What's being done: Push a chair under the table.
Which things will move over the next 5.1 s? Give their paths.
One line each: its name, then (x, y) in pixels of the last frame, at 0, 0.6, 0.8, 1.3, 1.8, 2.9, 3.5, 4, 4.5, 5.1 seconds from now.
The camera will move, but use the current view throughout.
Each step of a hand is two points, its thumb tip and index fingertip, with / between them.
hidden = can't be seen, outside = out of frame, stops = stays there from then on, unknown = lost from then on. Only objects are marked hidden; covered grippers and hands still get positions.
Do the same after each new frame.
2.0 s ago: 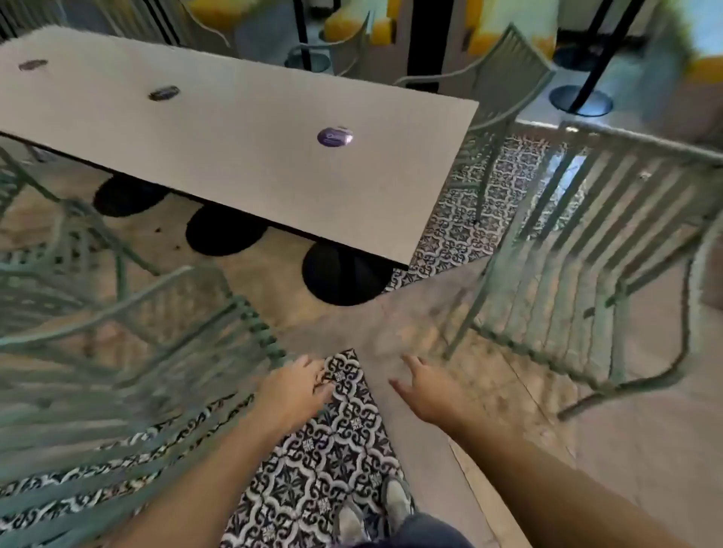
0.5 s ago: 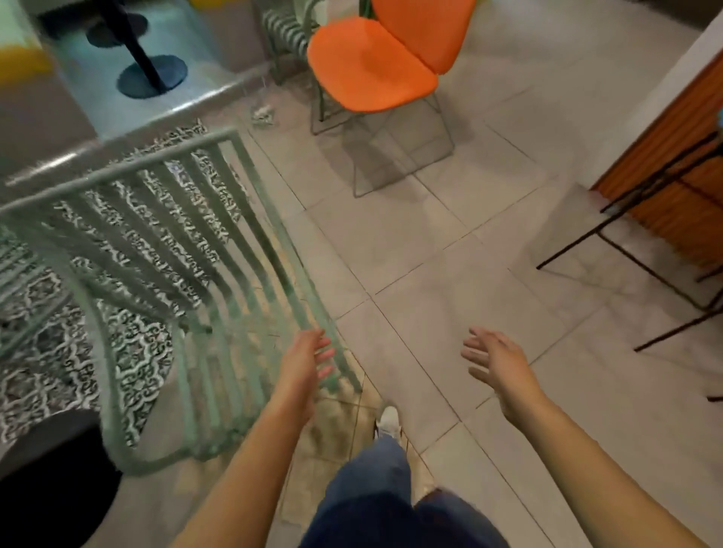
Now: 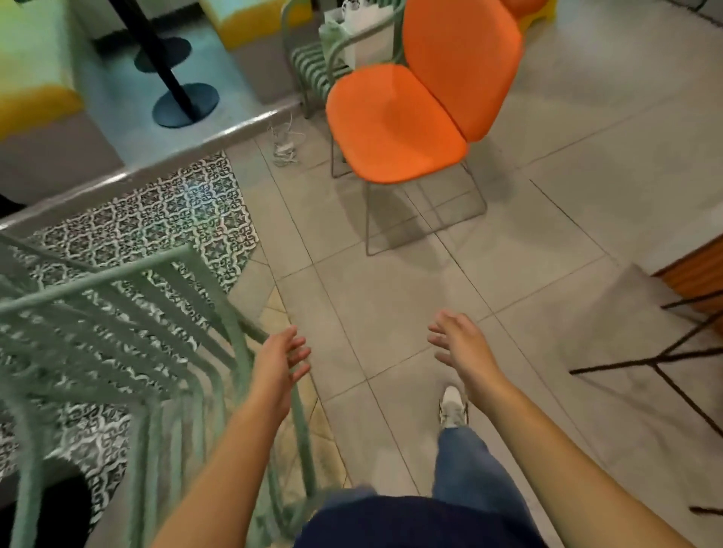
green slatted armchair: (158, 395) (158, 395) (158, 395) (158, 395) (160, 405) (160, 388) (178, 385) (192, 410) (202, 426) (181, 450)
left hand: (293, 329)/(301, 332) (226, 185)/(231, 183) (166, 165)/(174, 171) (26, 217)/(26, 219) (56, 289)/(61, 307) (111, 265)/(140, 271) (168, 270)/(191, 286) (191, 297)/(220, 339) (231, 362)/(234, 393) (212, 418)/(215, 451)
right hand: (440, 313)/(432, 316) (300, 140)/(299, 146) (235, 118)/(234, 125) (42, 146)/(32, 158) outside (38, 271)/(39, 298) (101, 258)/(91, 267) (140, 279)/(132, 293) (179, 300)/(168, 308) (176, 337)/(168, 337)

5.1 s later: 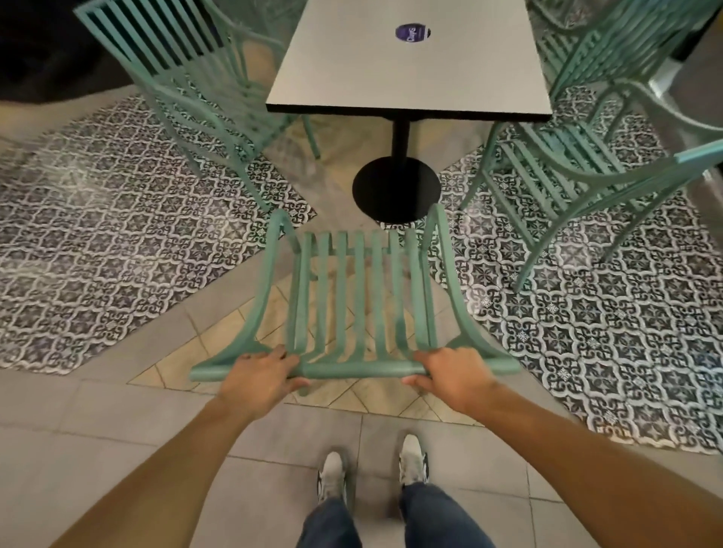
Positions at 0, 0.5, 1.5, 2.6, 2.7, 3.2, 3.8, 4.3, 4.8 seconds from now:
green slatted armchair: (356, 311) (339, 312) (369, 264) (395, 186) (395, 181) (396, 177) (396, 180) stops
left hand: (311, 378)/(295, 365) (273, 334)/(260, 325) (259, 290)/(257, 299) (306, 177)/(302, 188) (307, 173)/(309, 178) (312, 156)/(310, 165) (313, 154)/(311, 164) (311, 155)/(306, 168) (315, 153)/(312, 166)
right hand: (401, 376)/(417, 360) (442, 356)/(464, 344) (495, 295)/(496, 311) (517, 172)/(507, 188) (514, 165)/(503, 180) (511, 148)/(498, 155) (509, 151)/(499, 170) stops

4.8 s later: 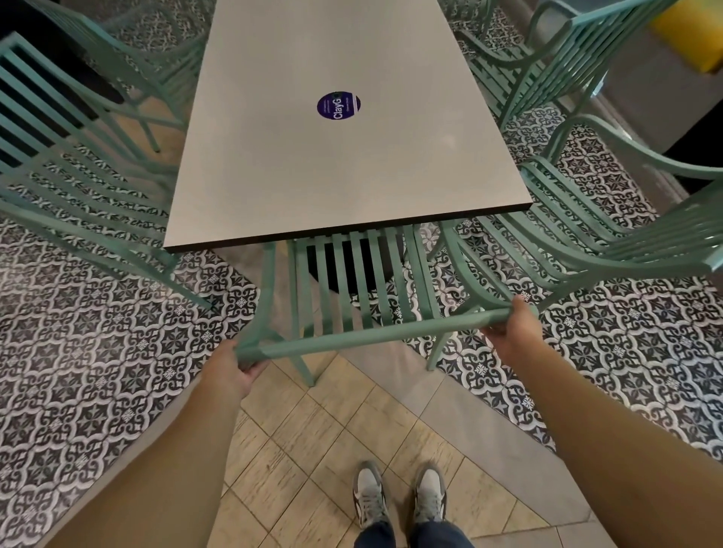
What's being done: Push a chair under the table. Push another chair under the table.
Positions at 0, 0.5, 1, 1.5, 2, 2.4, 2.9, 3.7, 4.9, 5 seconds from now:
green slatted armchair: (359, 296) (358, 298) (363, 300) (326, 312) stops
green slatted armchair: (593, 232) (593, 232) (593, 232) (593, 232) (593, 232) (612, 209) (594, 224) (604, 200) (496, 275) (496, 275)
left hand: (243, 340)/(243, 346) (238, 341)/(242, 344) (262, 313)/(247, 306) (608, 287)/(603, 259) outside outside outside outside outside/(655, 20) outside/(646, 16)
right hand: (509, 296)/(497, 308) (504, 303)/(493, 310) (521, 301)/(526, 312) outside outside outside outside outside outside outside

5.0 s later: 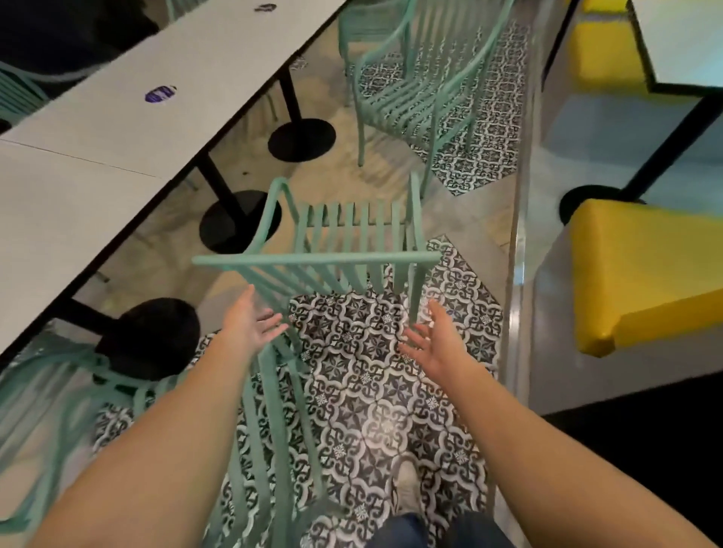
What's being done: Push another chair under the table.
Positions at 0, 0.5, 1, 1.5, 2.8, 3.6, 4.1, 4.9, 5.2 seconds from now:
green slatted armchair: (249, 452) (249, 452) (249, 452) (249, 452) (249, 452) (249, 452) outside outside (222, 499)
green slatted armchair: (339, 249) (344, 253) (343, 258) (348, 218) (363, 183) stops
left hand: (257, 284)/(257, 298) (253, 257)/(250, 275) (246, 257)/(248, 266) (266, 208)/(264, 213) (246, 211)/(251, 231) outside outside outside outside
right hand: (426, 300)/(425, 307) (413, 247)/(410, 261) (402, 247)/(403, 257) (410, 196)/(413, 199) (393, 182)/(396, 199) (249, 441)/(261, 434) outside outside (336, 474)/(320, 458)

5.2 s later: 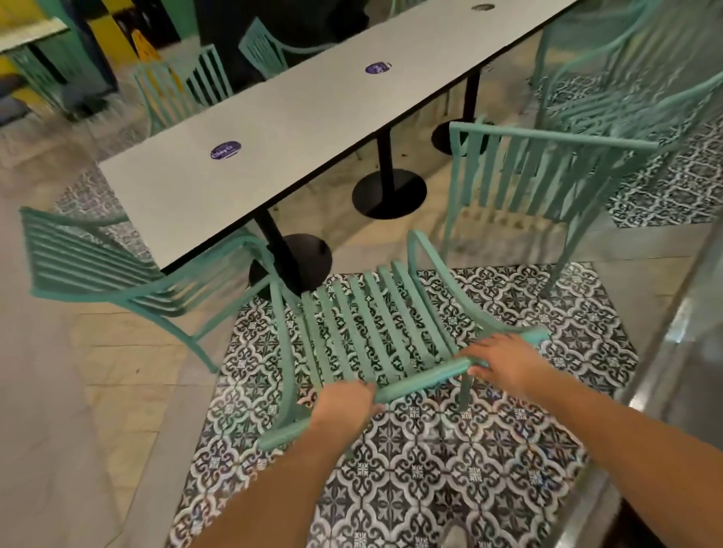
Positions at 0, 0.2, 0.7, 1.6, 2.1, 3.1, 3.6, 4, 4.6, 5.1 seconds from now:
green slatted armchair: (378, 345) (386, 335) (387, 338) (397, 321) (409, 296) (391, 268) (373, 253) (367, 253) stops
left hand: (383, 403)/(366, 393) (413, 386)/(396, 383) (312, 399)/(290, 427) (360, 358)/(361, 369) (413, 322)/(413, 327) (389, 275)/(391, 280) (364, 249)/(369, 257) (358, 247)/(359, 252) (360, 246)/(363, 252) (354, 246)/(361, 257)
right hand: (468, 367)/(455, 354) (492, 347)/(477, 332) (524, 303)/(556, 312) (514, 262)/(522, 266) (534, 220)/(536, 227) (498, 185)/(500, 185) (465, 165)/(466, 173) (455, 162)/(456, 170) (456, 158)/(457, 165) (457, 158)/(459, 163)

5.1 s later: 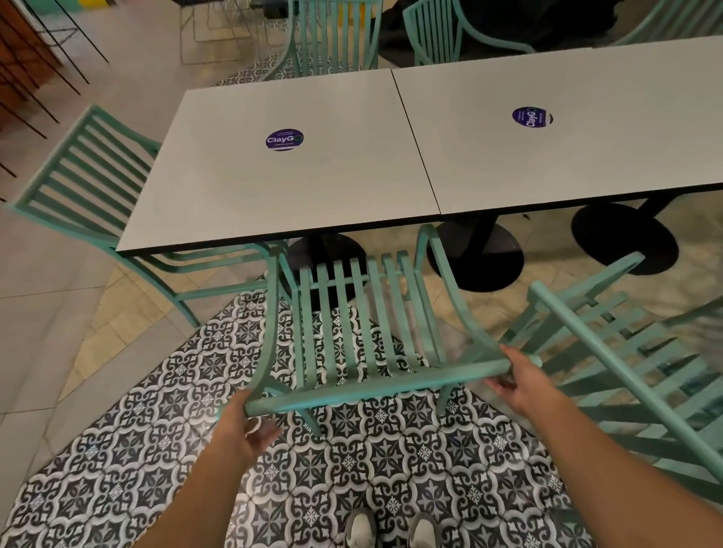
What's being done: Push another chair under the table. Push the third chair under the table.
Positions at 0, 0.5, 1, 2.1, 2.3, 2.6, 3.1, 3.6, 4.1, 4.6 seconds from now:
green slatted armchair: (361, 333) (368, 320) stops
green slatted armchair: (621, 362) (621, 362) (619, 385) (597, 370) (602, 368) (601, 366) (603, 350) (610, 345) (599, 343) (579, 331)
left hand: (257, 388)/(263, 403) (398, 348)/(394, 312) (655, 408)/(655, 379) (703, 416)/(657, 386) outside/(687, 405) outside/(722, 416) outside outside/(701, 375) outside/(712, 404) (716, 388)/(704, 390)
right hand: (496, 349)/(495, 357) (590, 402)/(617, 384) outside outside outside outside outside outside outside outside

